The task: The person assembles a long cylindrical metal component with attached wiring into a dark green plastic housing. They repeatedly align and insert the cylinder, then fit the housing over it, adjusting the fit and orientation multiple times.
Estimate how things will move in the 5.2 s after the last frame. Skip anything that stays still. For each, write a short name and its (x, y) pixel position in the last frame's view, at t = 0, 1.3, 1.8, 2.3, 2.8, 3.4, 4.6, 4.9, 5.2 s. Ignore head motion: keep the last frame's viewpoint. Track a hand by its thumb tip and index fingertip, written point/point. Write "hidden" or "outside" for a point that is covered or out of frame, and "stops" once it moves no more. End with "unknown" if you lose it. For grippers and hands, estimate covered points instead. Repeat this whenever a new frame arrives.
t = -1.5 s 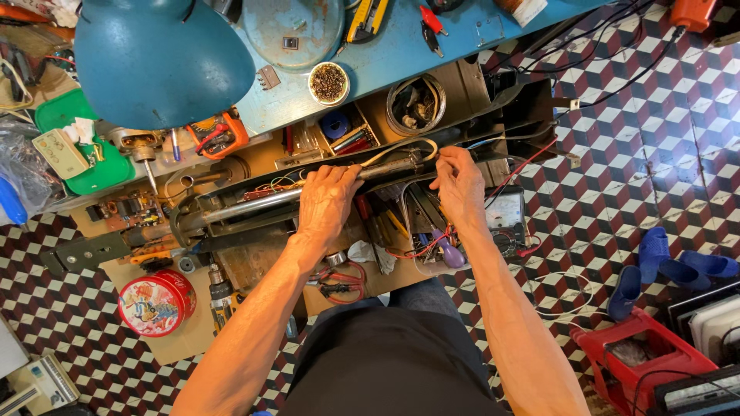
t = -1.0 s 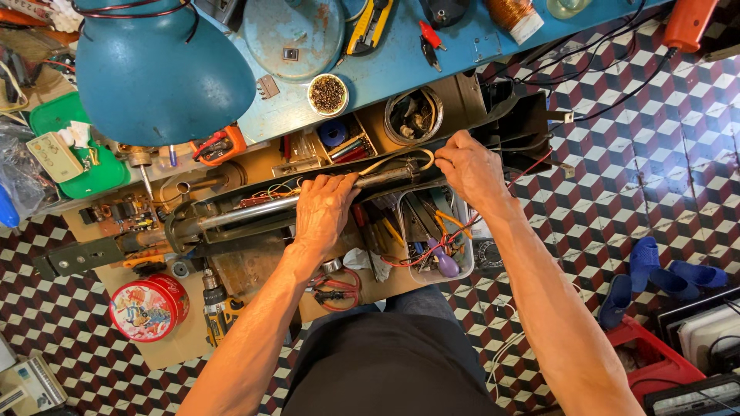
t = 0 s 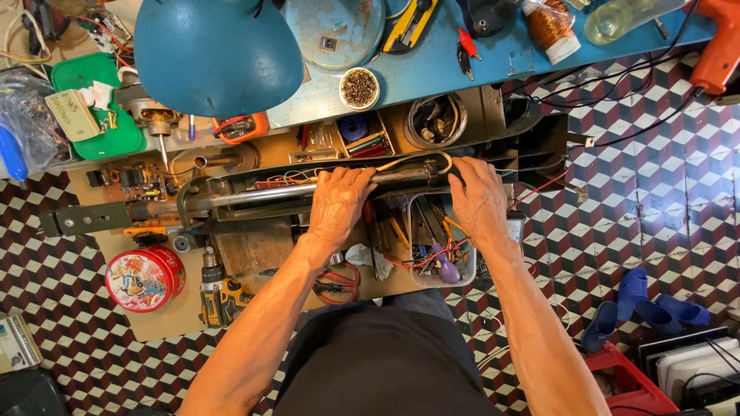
long chrome tube with end bracket and wires: (289, 192) (282, 195) (278, 195) (259, 204) (248, 200) (247, 201) (244, 199) (246, 196) (247, 193)
long dark green plastic housing: (399, 188) (412, 181) (404, 190) (349, 203) stops
left hand: (372, 187)/(371, 170) (377, 185)/(371, 175) (374, 189)/(370, 180) (366, 201)/(363, 193) (223, 265)/(235, 261) (172, 234)/(185, 205) (142, 210)/(171, 194) (128, 214)/(145, 205) (146, 204)/(157, 197)
right hand: (452, 179)/(454, 163) (452, 182)/(466, 174) (442, 192)/(457, 184) (272, 212)/(280, 198) (277, 202)/(271, 191) (278, 205)/(265, 189) (272, 207)/(256, 197) (262, 209)/(246, 197) (273, 205)/(256, 187)

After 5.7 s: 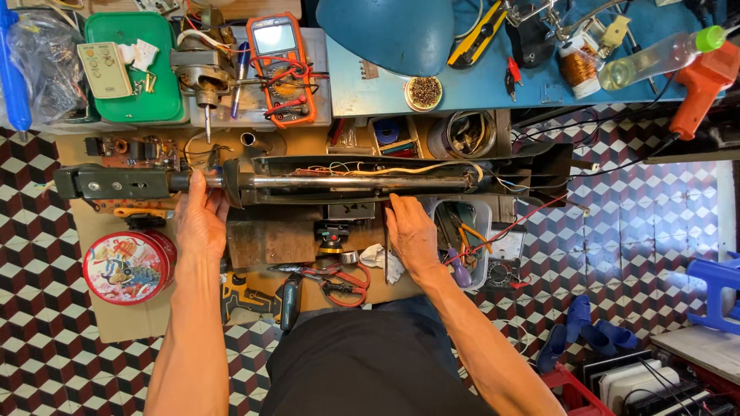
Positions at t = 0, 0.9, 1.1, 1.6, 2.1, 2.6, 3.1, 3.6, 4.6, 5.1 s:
long chrome tube with end bracket and wires: (310, 183) (319, 184) (320, 183) (320, 185) (327, 186) (327, 186) (324, 189) (325, 188) (365, 179) (355, 184)
long dark green plastic housing: (414, 194) (417, 195) (418, 194) (419, 195) (423, 193) (426, 197) (425, 199) (413, 198) (443, 185) (443, 185)
left hand: (197, 178)/(199, 176) (211, 173)/(219, 169) (212, 173)/(220, 170) (215, 176)/(222, 174) (225, 211)/(234, 199) (272, 199)/(269, 190) (266, 203)/(237, 196) (264, 210)/(254, 209) (368, 187)/(366, 169) (357, 188)/(353, 173)
right hand: (388, 213)/(392, 194) (380, 214)/(387, 192) (384, 204)/(392, 177) (393, 194)/(394, 180) (384, 192)/(384, 178) (386, 197)/(385, 183) (391, 200)/(390, 186) (385, 195)/(387, 180) (493, 181)/(487, 177) (482, 172)/(479, 172)

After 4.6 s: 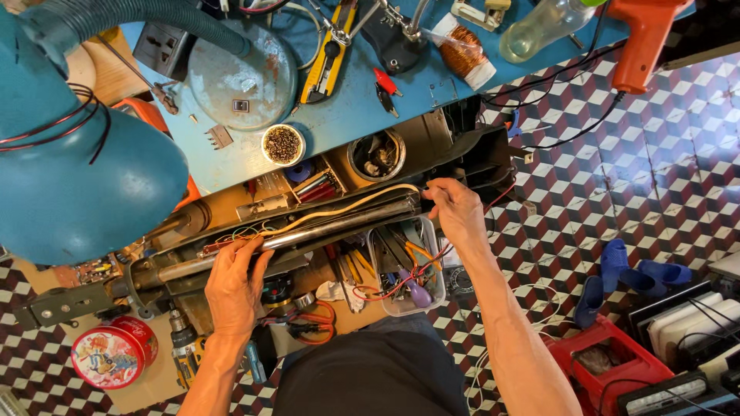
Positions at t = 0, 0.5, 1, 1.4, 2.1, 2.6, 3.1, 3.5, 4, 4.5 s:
long chrome tube with end bracket and wires: (266, 243) (267, 243) (258, 244) (261, 243) (269, 241) (273, 239) (274, 239) (275, 234) (229, 252) (234, 254)
left hand: (269, 253)/(258, 237) (264, 252)/(251, 241) (268, 248)/(253, 239) (270, 248)/(261, 233) (272, 247)/(263, 231) (276, 248)/(266, 233) (277, 248)/(268, 231) (280, 240)/(268, 227) (269, 254)/(251, 239) (259, 273)/(243, 259)
right hand: (435, 190)/(430, 184) (422, 181)/(423, 178) (432, 193)/(427, 189) (429, 199)/(423, 194) (436, 200)/(426, 193) (437, 203)/(426, 193) (433, 204)/(427, 191) (404, 211)/(401, 212) (444, 213)/(440, 205) (334, 249)/(328, 225)

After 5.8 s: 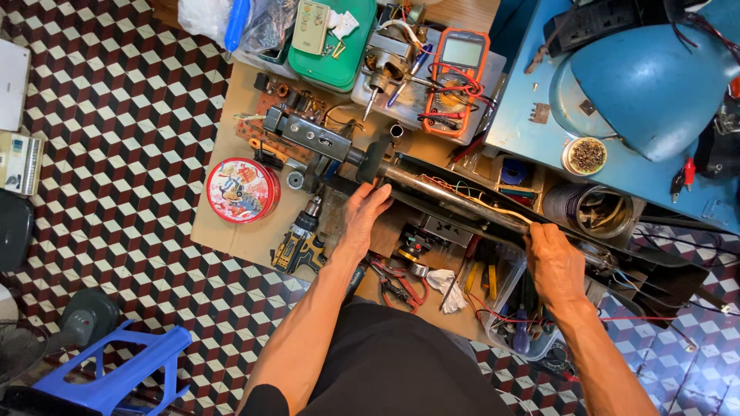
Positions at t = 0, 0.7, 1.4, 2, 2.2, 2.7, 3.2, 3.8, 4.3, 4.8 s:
long chrome tube with end bracket and wires: (449, 198) (447, 198) (440, 192) (413, 178) (409, 177) (413, 176) (422, 179) (446, 191) (446, 199) (445, 208)
long dark green plastic housing: (538, 245) (532, 247) (537, 246) (515, 239) (516, 240) (520, 242) (519, 240) (518, 243) (519, 243) (511, 245)
left hand: (386, 190)/(385, 179) (383, 193)/(377, 180) (386, 189)/(378, 177) (388, 187)/(383, 168) (389, 187)/(380, 168) (388, 186)/(379, 168) (386, 186)/(377, 168) (385, 185)/(378, 169) (394, 172)/(377, 160) (387, 175)/(371, 171)
right hand: (526, 240)/(531, 233) (525, 237)/(531, 234) (518, 233)/(521, 228) (508, 229)/(506, 221) (500, 226)/(497, 219) (502, 230)/(501, 216) (513, 233)/(513, 210) (531, 239)/(537, 225) (522, 247)/(535, 231) (502, 288)/(517, 275)

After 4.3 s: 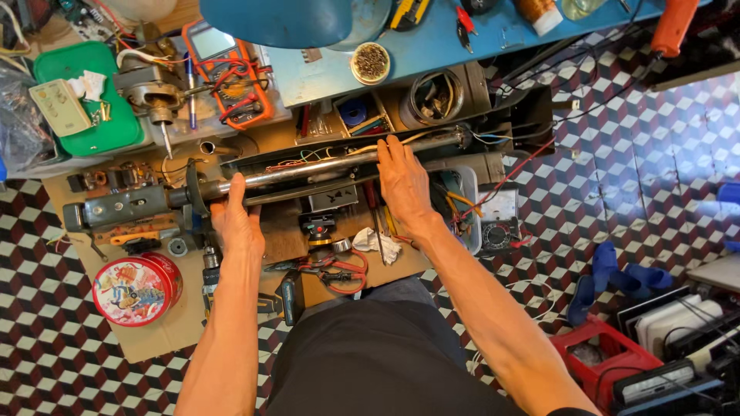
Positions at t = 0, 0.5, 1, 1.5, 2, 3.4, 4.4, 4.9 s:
long dark green plastic housing: (395, 164) (394, 170) (390, 168) (392, 168) (390, 163) (406, 160) stops
left hand: (240, 181)/(225, 180) (239, 187)/(227, 193) (237, 189)/(220, 192) (237, 185)/(220, 184) (237, 178)/(224, 180) (242, 185)/(234, 182) (226, 190)/(238, 184) (234, 205)/(233, 193)
right hand: (383, 169)/(381, 148) (399, 210)/(401, 192) (417, 212)/(416, 196) (414, 201)/(412, 191) (430, 137)/(420, 155) stops

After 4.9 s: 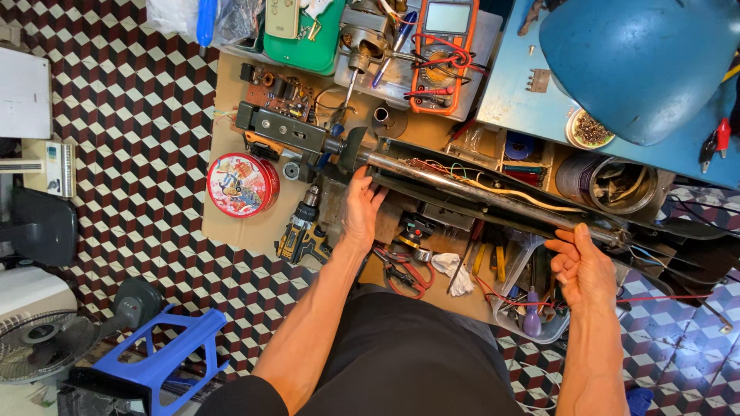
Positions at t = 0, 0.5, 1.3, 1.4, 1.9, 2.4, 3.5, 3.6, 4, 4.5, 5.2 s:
long chrome tube with end bracket and wires: (437, 181) (435, 177) (443, 177) (442, 177) (438, 176) (422, 172) (416, 156) stops
long dark green plastic housing: (538, 225) (537, 223) (542, 223) (543, 223) (536, 223) (512, 217) (503, 201) stops
left hand: (366, 179)/(366, 163) (367, 172)/(365, 163) (355, 166)/(360, 159) (360, 167)/(363, 158) (399, 181)/(383, 171) (418, 176)/(389, 165) (401, 202)/(389, 190) (402, 219)/(390, 204) (500, 315)/(499, 293) outside (577, 373)/(567, 361)
right hand: (582, 224)/(559, 232) (583, 225)/(559, 232) (579, 228)/(557, 235) (579, 228)/(558, 235) (583, 224)/(559, 231) (595, 236)/(569, 238) (622, 408)/(607, 398) outside outside outside outside

